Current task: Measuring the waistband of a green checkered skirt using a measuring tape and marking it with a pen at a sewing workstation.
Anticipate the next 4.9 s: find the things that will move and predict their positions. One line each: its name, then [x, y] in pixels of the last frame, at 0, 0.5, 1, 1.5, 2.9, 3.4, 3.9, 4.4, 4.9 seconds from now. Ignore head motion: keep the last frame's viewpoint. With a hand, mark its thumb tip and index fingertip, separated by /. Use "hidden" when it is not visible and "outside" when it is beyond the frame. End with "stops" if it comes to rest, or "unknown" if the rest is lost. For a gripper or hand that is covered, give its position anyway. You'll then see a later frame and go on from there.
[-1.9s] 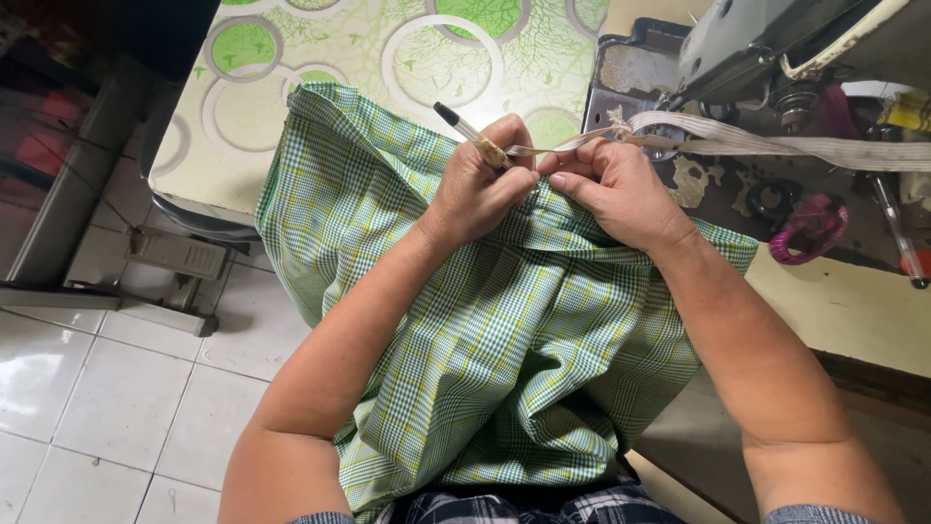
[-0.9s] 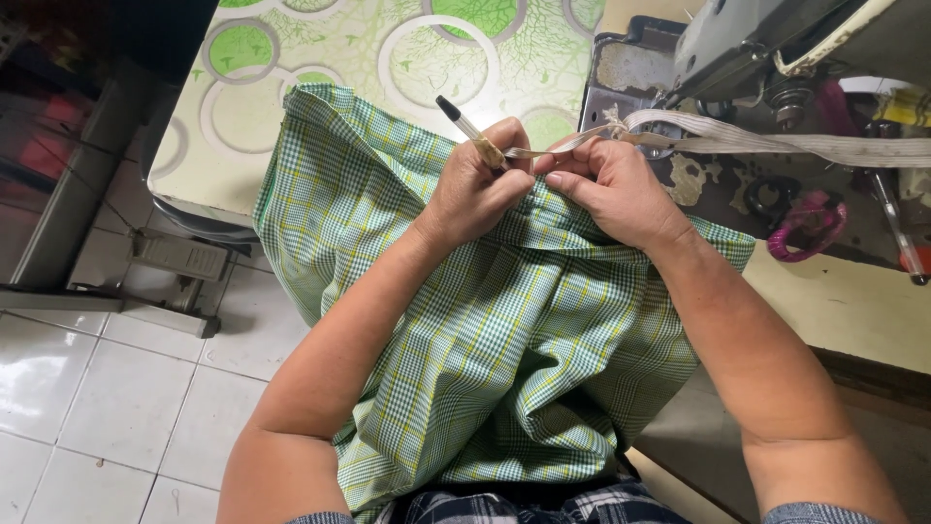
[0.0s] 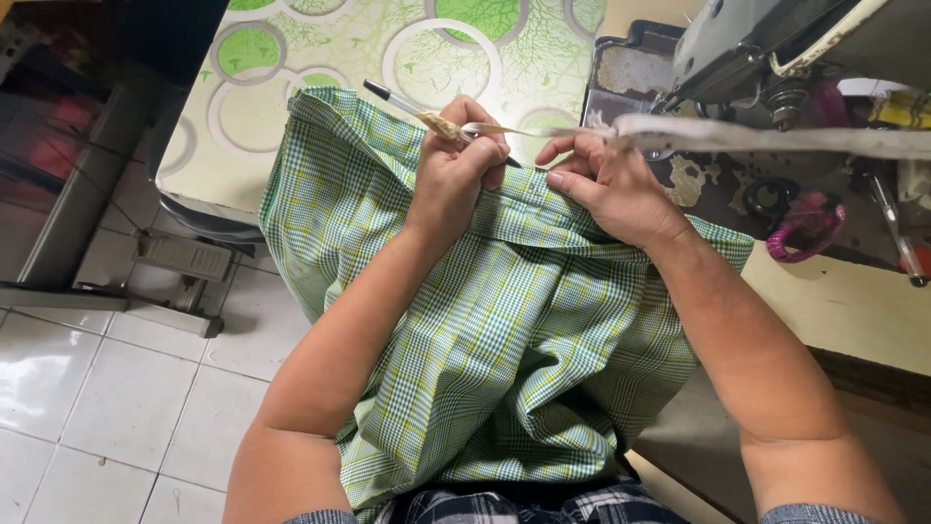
white pen with black cap: [419, 114] [457, 129] [468, 133] [471, 135] [466, 138] [426, 125] [450, 146] [463, 160] [467, 160]
left hand: [506, 146]/[503, 144] [516, 163]/[517, 162] [520, 169]/[519, 167] [518, 166]/[516, 166] [505, 168]/[503, 166] [498, 162]/[493, 163] [502, 167]/[500, 166] [506, 170]/[499, 175] [508, 168]/[501, 174]
right hand: [544, 178]/[530, 157] [549, 174]/[540, 161] [552, 175]/[544, 162] [554, 176]/[547, 162] [546, 185]/[525, 175] [522, 173]/[526, 182] [520, 167]/[519, 151] stops

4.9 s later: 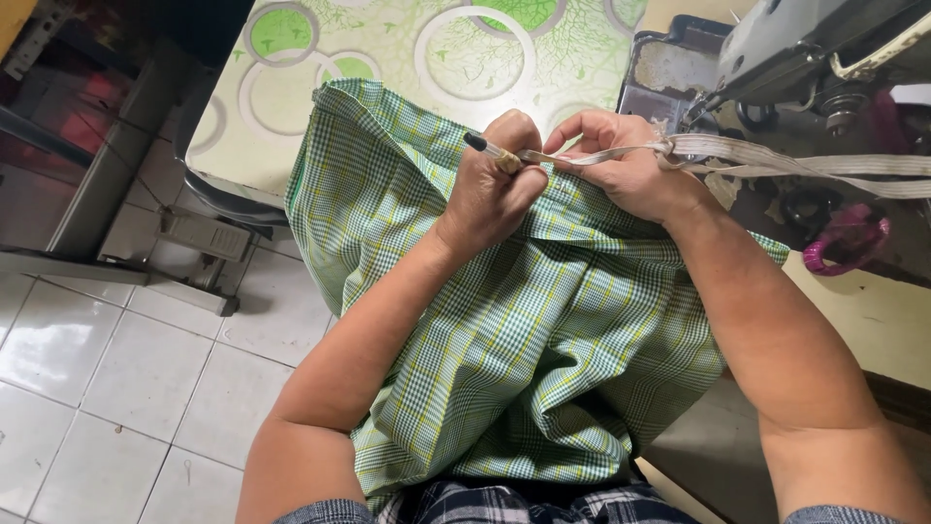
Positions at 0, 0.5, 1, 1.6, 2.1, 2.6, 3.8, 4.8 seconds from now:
white pen with black cap: [498, 153] [493, 152] [495, 150] [494, 148] [487, 149] [491, 148] [469, 143] [458, 155]
right hand: [551, 162]/[549, 150] [555, 160]/[553, 146] [553, 162]/[552, 147] [554, 162]/[552, 147] [550, 161]/[551, 146] [551, 161]/[552, 146] [549, 159]/[550, 144] [562, 155]/[558, 170]

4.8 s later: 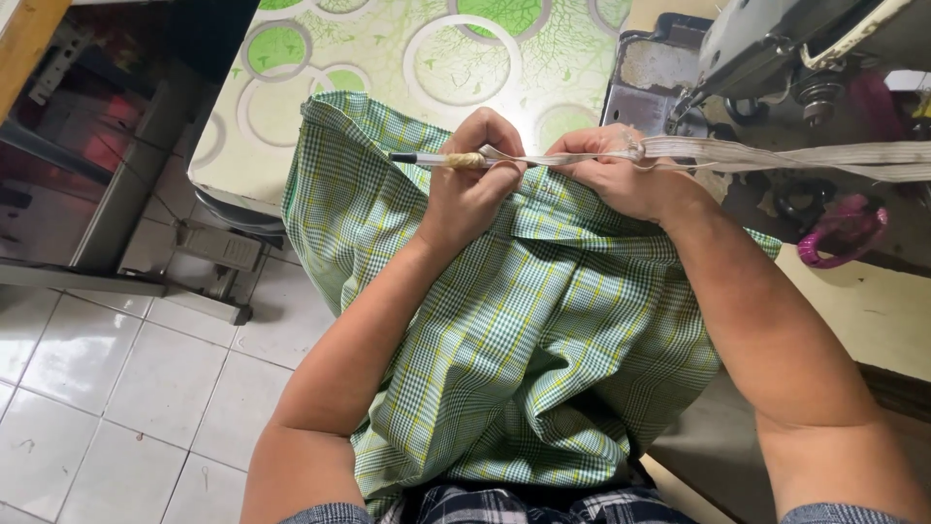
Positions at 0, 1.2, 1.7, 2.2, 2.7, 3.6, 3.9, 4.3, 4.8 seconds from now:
white pen with black cap: [444, 160] [455, 162] stops

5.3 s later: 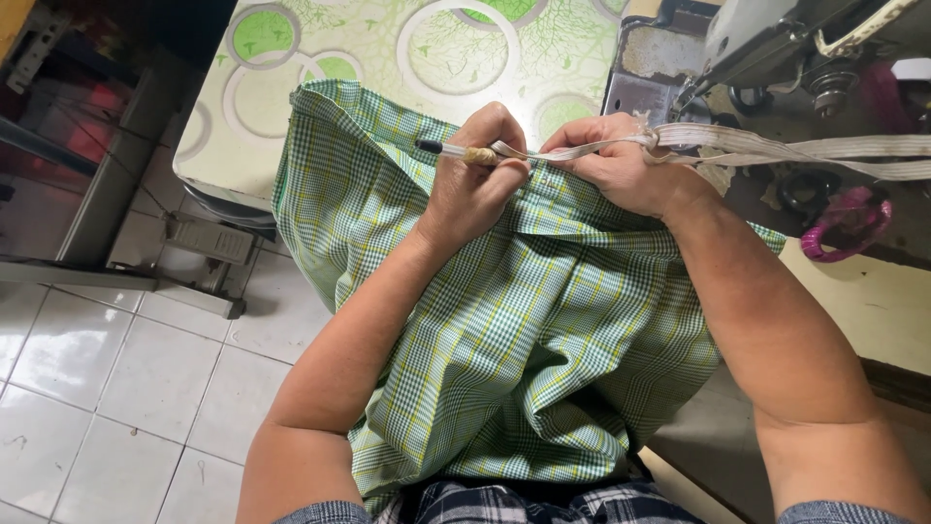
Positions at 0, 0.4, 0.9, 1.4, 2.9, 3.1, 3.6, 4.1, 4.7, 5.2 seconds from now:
white pen with black cap: [460, 151] [465, 157] [451, 153] [463, 159] [454, 150] [461, 157] [470, 163] stops
white knotted tape strap: [703, 135] [704, 135] [701, 132] [704, 130] [703, 124] [705, 121] stops
right hand: [548, 149]/[545, 161] [548, 155]/[546, 165] [552, 155]/[552, 169] [552, 155]/[557, 171] [558, 174]/[551, 173] stops

